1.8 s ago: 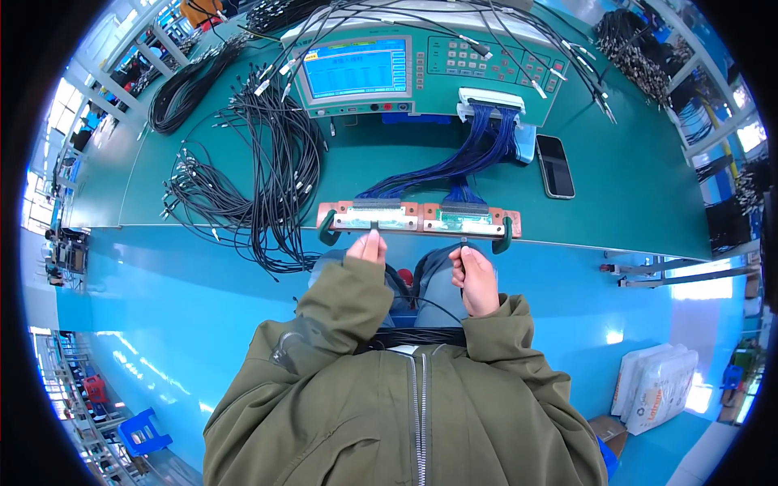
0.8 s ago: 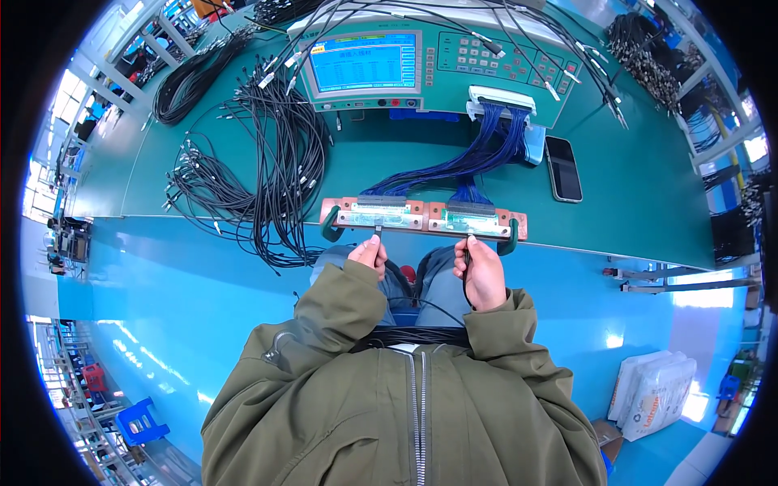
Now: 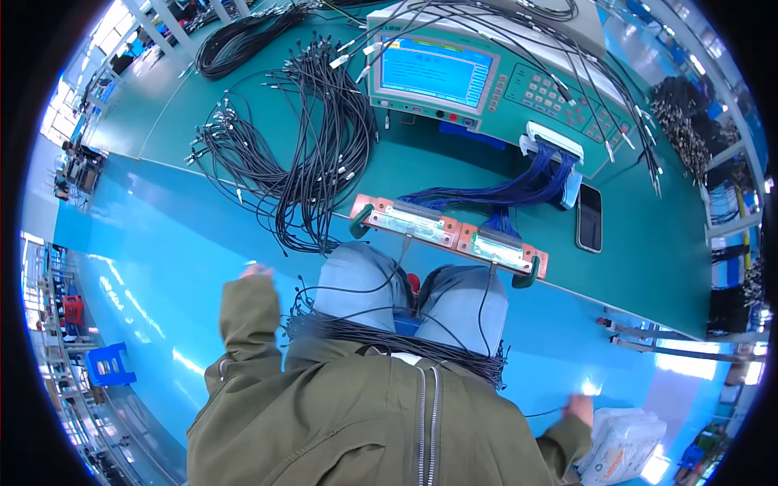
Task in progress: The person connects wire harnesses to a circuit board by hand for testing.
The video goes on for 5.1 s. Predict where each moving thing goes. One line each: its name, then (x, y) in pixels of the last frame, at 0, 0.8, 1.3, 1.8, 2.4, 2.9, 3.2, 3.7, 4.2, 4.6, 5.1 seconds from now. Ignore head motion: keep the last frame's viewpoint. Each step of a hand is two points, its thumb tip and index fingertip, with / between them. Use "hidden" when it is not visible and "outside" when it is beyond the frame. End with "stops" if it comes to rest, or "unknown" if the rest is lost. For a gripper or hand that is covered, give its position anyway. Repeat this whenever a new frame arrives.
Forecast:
black cable with end connectors: (395, 310) (395, 310) (395, 310) (395, 310) (395, 310) (395, 310) (412, 319) (415, 320) (416, 315) (418, 319) (420, 320)
black cable with end connectors: hidden (305, 179) (273, 250) (442, 370) (410, 346) (423, 347) (425, 343) stops
left hand: (272, 270)/(268, 269) (281, 222)/(291, 227) (331, 296)/(333, 291) (180, 236)/(186, 235) (187, 280)/(193, 269) (314, 230)/(321, 242) (403, 239)/(408, 255) (421, 269)/(424, 285) (407, 255)/(412, 271) (404, 246)/(410, 260) (401, 239)/(410, 253)
right hand: (575, 381)/(570, 386) (549, 340)/(546, 327) (486, 256)/(436, 232) (538, 343)/(505, 340) (636, 365)/(635, 357) (555, 304)/(548, 299) (487, 272)/(474, 273) (491, 275)/(480, 279) (491, 277)/(480, 281) (495, 273)/(483, 277) (493, 277)/(485, 277)

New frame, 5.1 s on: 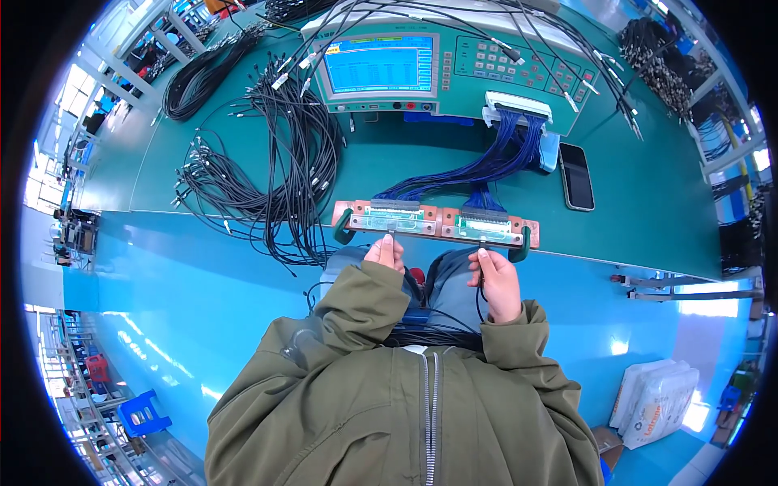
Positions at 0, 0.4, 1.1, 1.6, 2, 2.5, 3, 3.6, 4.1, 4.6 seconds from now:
black cable with end connectors: (425, 312) (409, 340) hidden hidden hidden hidden hidden hidden hidden hidden
black cable with end connectors: (429, 333) (427, 339) (427, 339) (427, 339) (427, 339) (427, 339) (427, 339) (442, 287) stops
black cable with end connectors: hidden hidden hidden (311, 213) (388, 332) (412, 357) (418, 352) (425, 337) (435, 338) (436, 338)
left hand: (387, 237)/(398, 249) (277, 298)/(275, 303) (260, 314)/(253, 317) (324, 256)/(333, 262) (341, 328)/(348, 323) (207, 302)/(212, 298) (266, 258)/(277, 263) (379, 227)/(392, 238) (398, 255)/(408, 270) (391, 244)/(398, 261)
right hand: (485, 257)/(478, 258) (601, 350)/(600, 342) (585, 335)/(587, 316) (466, 345)/(452, 321) (516, 296)/(484, 326) (649, 320)/(647, 320) (589, 290)/(585, 285) (477, 267)/(466, 271) (486, 251)/(475, 258) (487, 251)/(477, 258)

